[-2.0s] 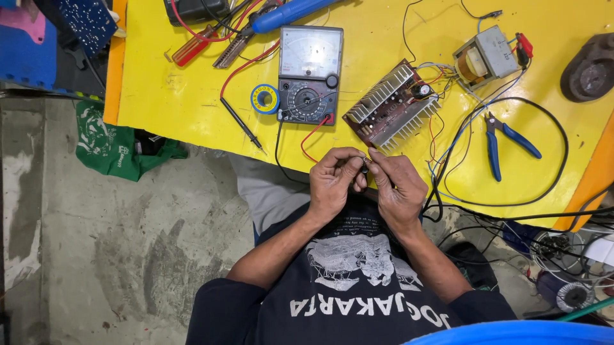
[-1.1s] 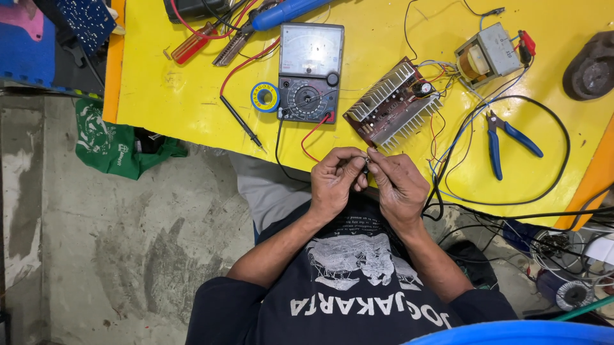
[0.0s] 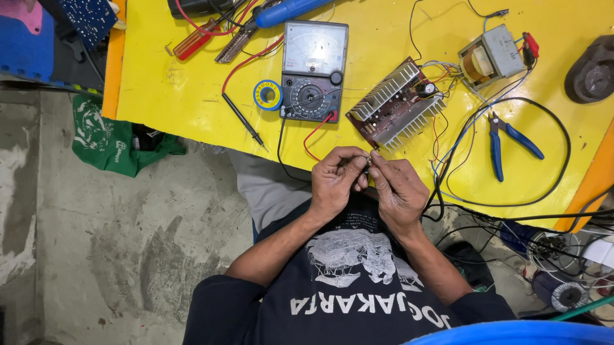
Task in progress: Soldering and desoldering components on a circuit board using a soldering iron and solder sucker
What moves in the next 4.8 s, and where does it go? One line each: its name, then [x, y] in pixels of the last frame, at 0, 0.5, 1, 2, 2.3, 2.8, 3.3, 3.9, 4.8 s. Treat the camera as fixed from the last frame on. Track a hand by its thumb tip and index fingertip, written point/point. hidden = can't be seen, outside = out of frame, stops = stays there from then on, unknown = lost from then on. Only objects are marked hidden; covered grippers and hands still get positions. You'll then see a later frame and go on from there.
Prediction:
tiny component with thin wire leads: [368, 161] [367, 162] [369, 162] [367, 161] [363, 161] [342, 147] [340, 146] [369, 172] [353, 154]
left hand: [362, 159]/[365, 155] [360, 159]/[364, 154] [362, 160]/[366, 156] [361, 159]/[365, 156] [358, 157]/[362, 154] [335, 147]/[339, 144] [333, 147]/[336, 145] [364, 175]/[367, 170] [349, 157]/[350, 155]
right hand: [372, 170]/[375, 156] [372, 168]/[375, 155] [373, 166]/[378, 152] [370, 166]/[371, 154] [364, 170]/[373, 149] [362, 168]/[368, 151] [352, 157]/[350, 144] [376, 171]/[373, 172] [500, 145]/[526, 132]

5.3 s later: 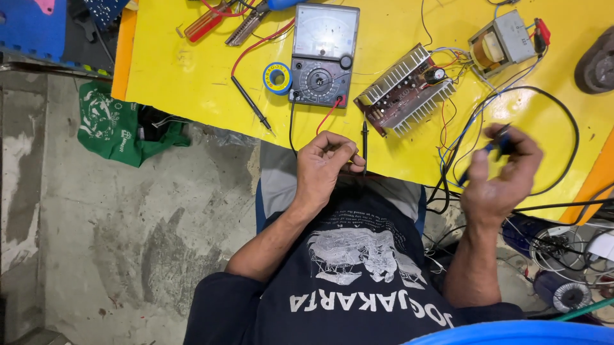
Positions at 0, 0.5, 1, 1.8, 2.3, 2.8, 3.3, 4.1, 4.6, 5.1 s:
blue-handled wire cutters: [494, 148] [379, 174] [378, 184] [378, 182] [404, 172] [401, 164] [402, 162] [381, 178] [374, 180] [377, 182]
tiny component with thin wire leads: [355, 148] [366, 165] [368, 166] [368, 175] [371, 164] [382, 155] [386, 157] [377, 141] [370, 154] [371, 160]
left hand: [351, 149]/[349, 146] [362, 165]/[362, 165] [361, 167]/[362, 167] [365, 175]/[365, 173] [363, 171]/[363, 168] [377, 158]/[382, 152] [381, 158]/[386, 155] [375, 138]/[378, 135] [366, 151]/[370, 149] [367, 154]/[373, 152]
right hand: [482, 155]/[507, 132] [365, 168]/[366, 154] [366, 178]/[361, 190] [366, 180]/[372, 191] [379, 169]/[377, 167] [384, 155]/[381, 155] [388, 154]/[381, 155] [362, 180]/[374, 166] [367, 179]/[356, 187] [368, 181]/[358, 190]

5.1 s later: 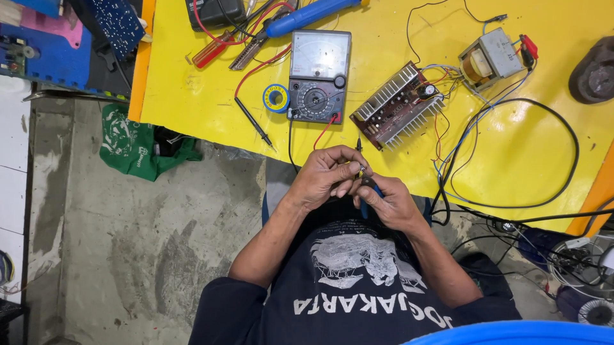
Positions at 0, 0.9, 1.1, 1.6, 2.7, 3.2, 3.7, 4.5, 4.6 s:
blue-handled wire cutters: [369, 189] [375, 182] [374, 182] [373, 182] [474, 127] [480, 124] stops
tiny component with thin wire leads: [362, 168] [361, 161] [360, 161] [360, 163] [359, 155] [368, 163] [368, 160] [372, 170] [372, 174]
left hand: [358, 162]/[364, 160] [352, 159]/[356, 155] [353, 159]/[357, 154] [353, 161]/[357, 156] [352, 159]/[357, 151] [362, 161]/[367, 158] [361, 157]/[367, 155] [367, 169]/[370, 168] [367, 176]/[370, 171]
right hand: [361, 188]/[353, 197] [358, 177]/[367, 149] [359, 177]/[369, 150] [359, 178]/[368, 149] [469, 133]/[479, 121] [374, 169]/[374, 164] [386, 162]/[382, 159] [374, 170]/[376, 164] [375, 171]/[380, 167]

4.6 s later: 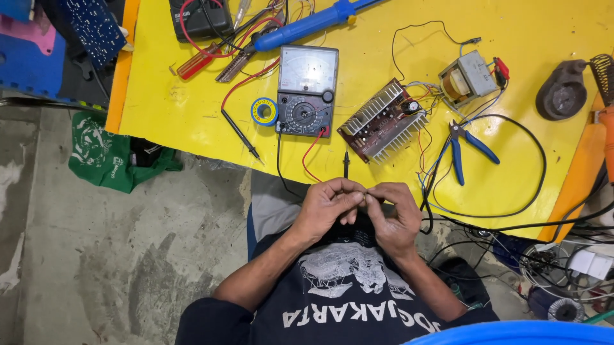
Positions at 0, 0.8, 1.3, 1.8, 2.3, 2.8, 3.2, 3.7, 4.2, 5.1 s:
tiny component with thin wire leads: [366, 194] [365, 195] [369, 197] [372, 189] [374, 176] [374, 171] [376, 177] [375, 186] [367, 187] [381, 177]
left hand: [360, 195]/[363, 190] [358, 197]/[362, 202] [359, 196]/[364, 198] [365, 190]/[369, 185] [367, 174]/[370, 176] [365, 173]/[371, 172] [369, 181]/[373, 177] [368, 190]/[370, 187] [360, 184]/[362, 185] [377, 179]/[378, 175]
right hand: [369, 191]/[373, 187] [367, 201]/[368, 198] [377, 197]/[377, 193] [378, 188]/[378, 186] [381, 177]/[378, 178] [389, 173]/[386, 174] [385, 178]/[383, 178] [380, 187]/[381, 187] [379, 186]/[379, 187] [383, 179]/[381, 182]

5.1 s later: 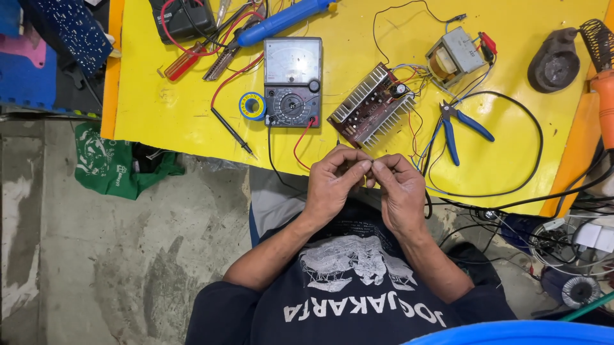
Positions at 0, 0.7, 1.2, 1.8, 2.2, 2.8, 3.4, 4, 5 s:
orange soldering iron: [605, 91] [605, 91] [605, 91] [605, 115] [451, 185] [438, 188] [445, 188] [491, 170] [418, 160]
tiny component with thin wire leads: [372, 162] [379, 164] [396, 163] [393, 156] [389, 151] [389, 150] [390, 152] [390, 153] [402, 167]
left hand: [368, 164]/[369, 160] [375, 166]/[375, 161] [392, 166]/[393, 162] [385, 161]/[388, 158] [385, 155]/[385, 155] [385, 155]/[384, 154] [385, 156]/[387, 155] [383, 158]/[387, 155] [395, 167]/[399, 169]
right hand: [375, 164]/[374, 167] [384, 163]/[385, 160] [397, 166]/[401, 161] [596, 151]/outside [453, 195]/[459, 180] [443, 198]/[448, 182] [450, 198]/[457, 185] [488, 180]/[507, 168] [409, 170]/[411, 162]

